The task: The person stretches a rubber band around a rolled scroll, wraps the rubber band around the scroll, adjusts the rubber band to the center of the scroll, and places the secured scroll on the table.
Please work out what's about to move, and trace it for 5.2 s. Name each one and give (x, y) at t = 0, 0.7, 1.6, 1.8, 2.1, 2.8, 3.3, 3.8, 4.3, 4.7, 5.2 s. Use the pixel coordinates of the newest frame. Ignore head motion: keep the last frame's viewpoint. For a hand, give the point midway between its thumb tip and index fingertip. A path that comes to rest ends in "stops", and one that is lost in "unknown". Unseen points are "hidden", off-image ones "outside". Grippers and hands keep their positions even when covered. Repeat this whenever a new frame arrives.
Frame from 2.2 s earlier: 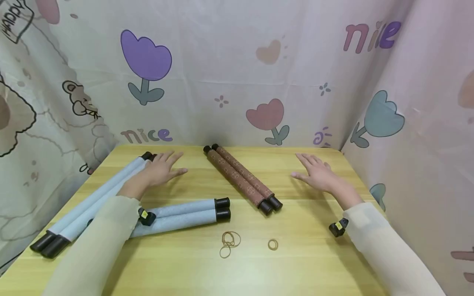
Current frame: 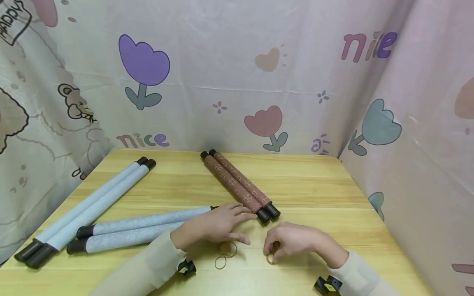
tan rubber band: (270, 257) (265, 248) (247, 208) (246, 202) (246, 189) (246, 191) (249, 188) (251, 194) (255, 203) (250, 193) (249, 189)
left hand: (249, 230) (256, 242) (243, 217) (244, 207) (243, 194) (234, 192) (226, 197) (237, 205) (244, 202) (242, 190) (238, 193)
right hand: (266, 263) (262, 249) (242, 209) (242, 202) (243, 192) (248, 193) (264, 185) (251, 189) (244, 194) (247, 194) (251, 193)

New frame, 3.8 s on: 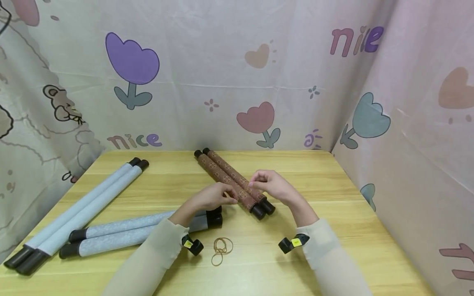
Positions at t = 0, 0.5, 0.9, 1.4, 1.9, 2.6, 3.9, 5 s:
tan rubber band: (246, 191) (250, 200) (245, 189) (244, 186) (247, 183) (250, 180) (274, 186) (278, 184)
left hand: (232, 202) (239, 199) (236, 187) (232, 190) (231, 193) (233, 191) (230, 185) (244, 195)
right hand: (246, 186) (239, 191) (241, 191) (246, 190) (254, 177) (258, 170) (268, 179) (273, 176)

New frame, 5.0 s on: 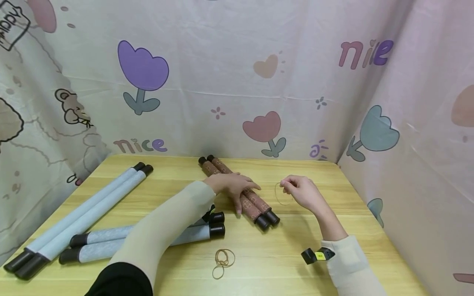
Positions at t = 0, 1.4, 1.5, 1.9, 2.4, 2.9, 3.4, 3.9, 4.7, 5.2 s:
brown patterned scroll: (237, 190) (228, 193) (227, 191) (223, 191) (220, 187) (217, 185) (217, 183) (218, 191) (218, 190) (215, 183)
tan rubber band: (283, 194) (287, 192) (287, 191) (292, 186) (285, 176) (267, 176) (262, 180) (258, 179) (251, 182) (246, 183)
left hand: (248, 203) (254, 209) (253, 208) (252, 203) (252, 193) (249, 187) (247, 181) (251, 190) (252, 190) (243, 182)
right hand: (278, 186) (282, 185) (283, 184) (287, 178) (279, 167) (267, 176) (255, 197) (248, 171) (241, 174) (236, 202)

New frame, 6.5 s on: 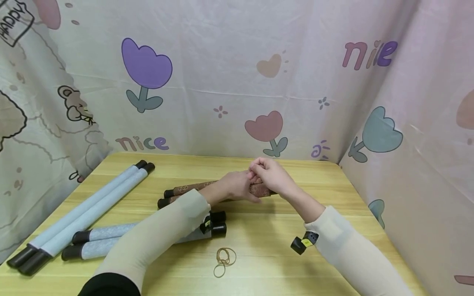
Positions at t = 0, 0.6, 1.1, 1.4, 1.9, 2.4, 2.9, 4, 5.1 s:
tan rubber band: (255, 181) (254, 179) (246, 187) (247, 184) (258, 189) (257, 195) hidden hidden hidden
left hand: (257, 189) (249, 182) (251, 182) (251, 180) (250, 184) (251, 185) (252, 186) stops
right hand: (246, 169) (249, 200) (239, 210) (239, 206) (259, 200) (255, 215) (240, 194) (269, 196) (229, 199)

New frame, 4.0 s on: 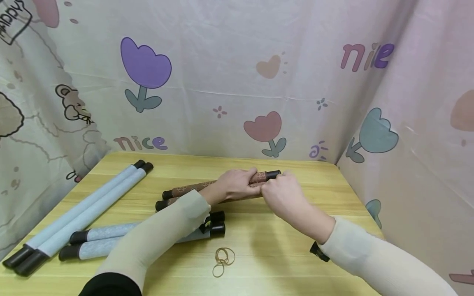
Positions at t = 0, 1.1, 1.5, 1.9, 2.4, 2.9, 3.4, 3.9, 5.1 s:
tan rubber band: hidden hidden hidden hidden (282, 189) (266, 189) (266, 184) (265, 180) (267, 183)
left hand: (254, 186) (254, 186) (250, 183) (248, 180) (250, 187) (253, 188) (256, 182) (252, 181) (265, 188)
right hand: (268, 196) (229, 198) (263, 198) (267, 182) (269, 187) (262, 175) (257, 176) (267, 166) (268, 178)

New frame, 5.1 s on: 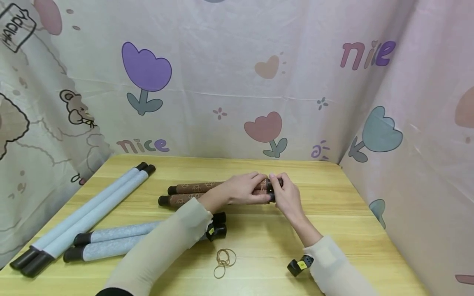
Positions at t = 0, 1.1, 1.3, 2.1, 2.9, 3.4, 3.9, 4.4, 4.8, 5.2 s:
tan rubber band: (267, 184) hidden hidden hidden (268, 192) (269, 191) (267, 192) (266, 193) (264, 193) hidden
left hand: (265, 189) (260, 194) (262, 199) (262, 204) (258, 216) (263, 215) (269, 196) (266, 197) (259, 196) (266, 198)

